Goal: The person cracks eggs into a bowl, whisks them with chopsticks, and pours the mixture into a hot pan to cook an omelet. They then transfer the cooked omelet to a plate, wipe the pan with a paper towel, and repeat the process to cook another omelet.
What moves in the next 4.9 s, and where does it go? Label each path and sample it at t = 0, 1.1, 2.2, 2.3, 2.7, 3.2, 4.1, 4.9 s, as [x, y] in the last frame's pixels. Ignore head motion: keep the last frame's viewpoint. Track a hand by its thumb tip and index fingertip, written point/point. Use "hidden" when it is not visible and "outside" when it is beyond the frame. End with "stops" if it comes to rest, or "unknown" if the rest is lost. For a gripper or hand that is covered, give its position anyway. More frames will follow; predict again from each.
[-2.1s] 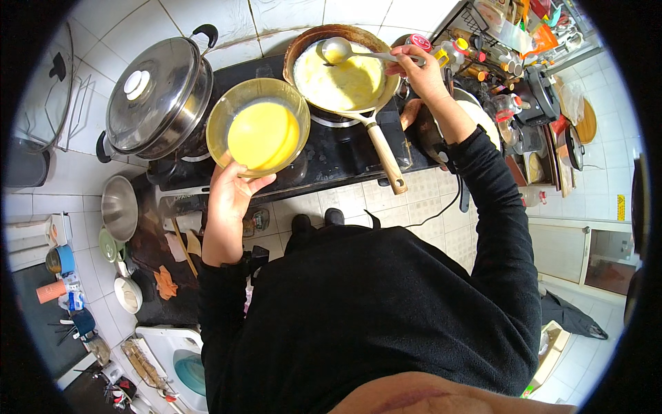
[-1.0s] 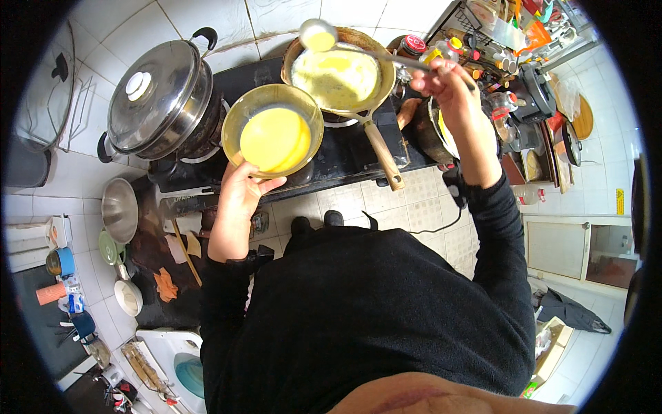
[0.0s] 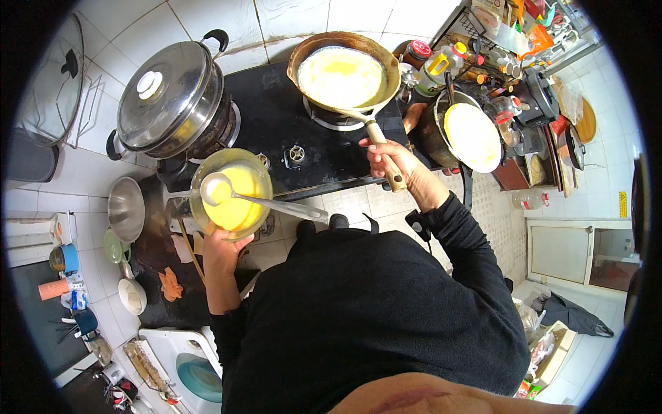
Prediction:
translucent mixing bowl: [231, 194] [222, 203] [200, 223] [196, 225] [175, 254] [161, 286] [153, 260] [152, 259]
small steel ladle: [257, 200] [247, 206] [217, 222] [214, 224] [184, 250] [162, 282] [156, 244] [156, 246]
frying pan with wooden handle: [344, 75] [328, 72] [339, 66] [334, 62] [342, 77] stops
left hand: [227, 229]/[227, 209] [219, 239]/[218, 216] [210, 255]/[207, 238] [207, 256]/[204, 239] [190, 279]/[185, 266] [184, 295]/[180, 288] [158, 270]/[165, 266] [164, 276]/[169, 273]
right hand: [373, 149]/[363, 145] [368, 163]/[355, 157] [365, 154]/[354, 146] [369, 145]/[356, 139] [375, 150]/[364, 146] [377, 145]/[364, 142] [375, 153]/[366, 149] [318, 140]/[317, 138]

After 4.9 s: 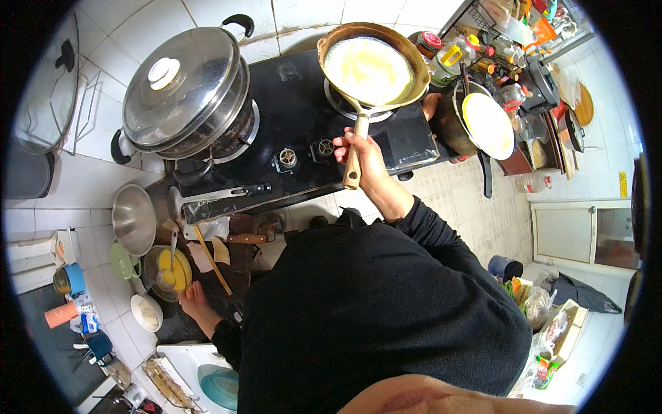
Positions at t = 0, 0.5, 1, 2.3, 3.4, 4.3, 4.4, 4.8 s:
left hand: [179, 288]/[185, 284] [165, 303]/[157, 298] [221, 223]/[219, 211] [412, 207]/[410, 197] [253, 245]/[251, 231] [219, 281]/[215, 270] [221, 284]/[217, 273] [233, 286]/[229, 276]
right hand: [350, 132]/[346, 130] [367, 125]/[343, 132] [405, 162]/[388, 163] [458, 210]/[451, 207] [416, 230]/[410, 223] [385, 222]/[378, 217] [379, 228]/[372, 223] [387, 224]/[378, 218]

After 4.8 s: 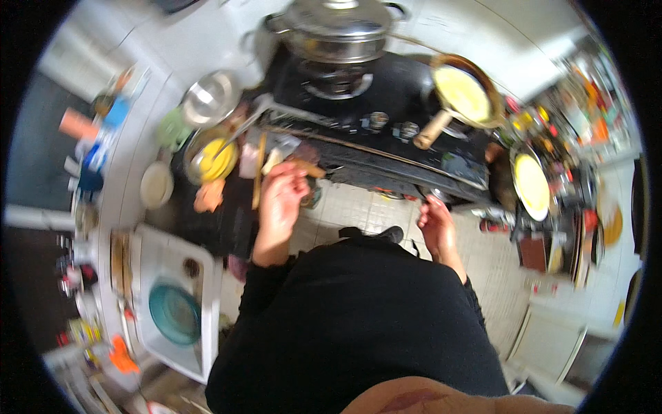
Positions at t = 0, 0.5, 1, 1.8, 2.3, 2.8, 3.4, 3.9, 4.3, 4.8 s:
left hand: [285, 177]/[289, 166] [280, 188]/[281, 181] [269, 200]/[271, 189] [296, 202]/[301, 190] [419, 206]/[426, 197] [507, 280]/[506, 274] [522, 310]/[520, 310] [505, 393]/[503, 395] outside outside
right hand: [434, 205]/[428, 197] [426, 198]/[419, 194] [416, 206]/[409, 201] [428, 229]/[425, 221] [458, 285]/[457, 279] [463, 348]/[462, 342] [457, 399]/[457, 397] outside outside outside

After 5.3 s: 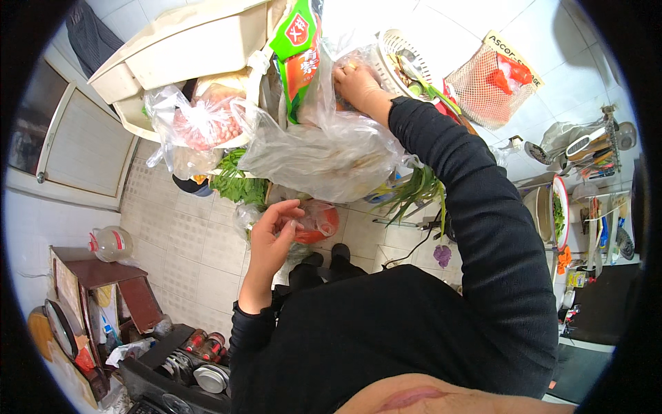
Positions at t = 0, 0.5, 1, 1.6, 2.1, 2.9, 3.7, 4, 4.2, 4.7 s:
brown egg: hidden hidden hidden hidden [344, 95] [479, 287] [464, 385] [461, 391] [468, 389] [470, 386]
left hand: [293, 224]/[296, 203] [283, 236]/[285, 217] [277, 243]/[280, 225] [282, 242]/[285, 226] [287, 242]/[291, 226] [414, 268]/[424, 263] [486, 364]/[486, 365] [489, 379]/[488, 382] stops
right hand: [348, 92]/[339, 79] [346, 88]/[338, 78] [338, 104]/[339, 81] [334, 108]/[336, 99] [338, 100]/[335, 95] [488, 298]/[489, 282] [467, 386]/[468, 389] [463, 390]/[464, 395] [468, 388]/[473, 391] [468, 386]/[474, 388]

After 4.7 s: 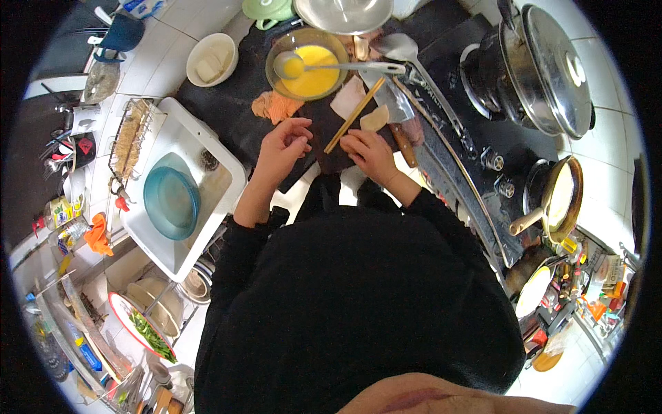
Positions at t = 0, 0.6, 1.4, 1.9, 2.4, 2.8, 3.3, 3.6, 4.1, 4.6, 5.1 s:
brown egg: [349, 143] [309, 72] [313, 65] [312, 63] [312, 60] [264, 164] [257, 193] [257, 193] hidden hidden hidden
left hand: [303, 140]/[309, 122] [314, 79]/[313, 57] [312, 71]/[310, 52] [301, 74]/[305, 57] [303, 74]/[305, 51] [263, 184]/[249, 161] [272, 208]/[264, 202] [296, 262]/[292, 257] [319, 383]/[318, 384] outside outside
right hand: [353, 152]/[346, 136] [312, 72]/[308, 61] [310, 67]/[312, 56] [320, 68]/[311, 53] [315, 69]/[303, 45] [271, 173]/[243, 158] [289, 220]/[266, 216] [292, 234]/[277, 235] [288, 304]/[280, 308] [288, 343]/[282, 343] [299, 356]/[294, 356]

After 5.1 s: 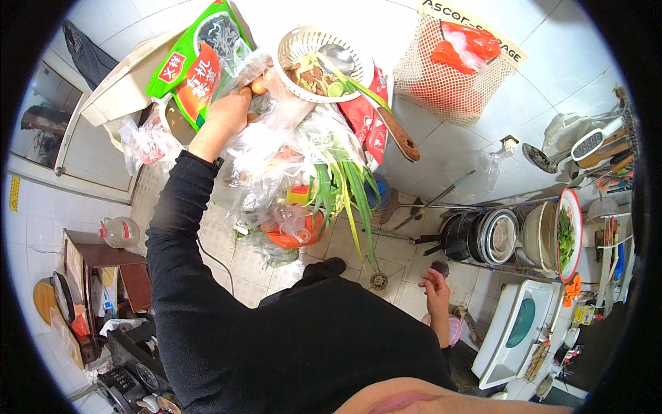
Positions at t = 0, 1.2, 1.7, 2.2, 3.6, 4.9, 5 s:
brown egg: [244, 93] [467, 340] outside outside outside [464, 361] [463, 357]
left hand: [252, 113]/[247, 95] [460, 342]/[470, 331] [452, 398]/[459, 395] outside outside [463, 364]/[463, 363] [462, 359]/[463, 358]
right hand: [427, 283]/[429, 270] [456, 349]/[475, 347] [441, 413]/outside outside outside outside outside

